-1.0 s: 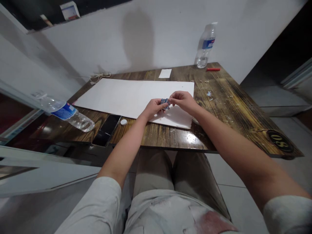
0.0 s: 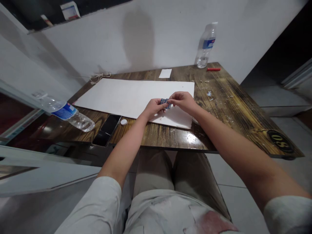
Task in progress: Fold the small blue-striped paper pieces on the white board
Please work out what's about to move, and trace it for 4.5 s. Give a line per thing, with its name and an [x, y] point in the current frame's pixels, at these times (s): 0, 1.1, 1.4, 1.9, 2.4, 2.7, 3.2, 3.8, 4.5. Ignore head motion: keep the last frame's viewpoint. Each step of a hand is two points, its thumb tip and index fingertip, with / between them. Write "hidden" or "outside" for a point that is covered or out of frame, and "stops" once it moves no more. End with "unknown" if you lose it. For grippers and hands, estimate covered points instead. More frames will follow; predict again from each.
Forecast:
left hand: [170, 104]/[167, 106] [169, 102]/[164, 103] [169, 102]/[167, 103] [168, 102]/[167, 103] [168, 101]/[167, 103] [167, 100]/[166, 102] [169, 103]/[167, 104] [171, 104]/[170, 105] [171, 111]/[167, 109]

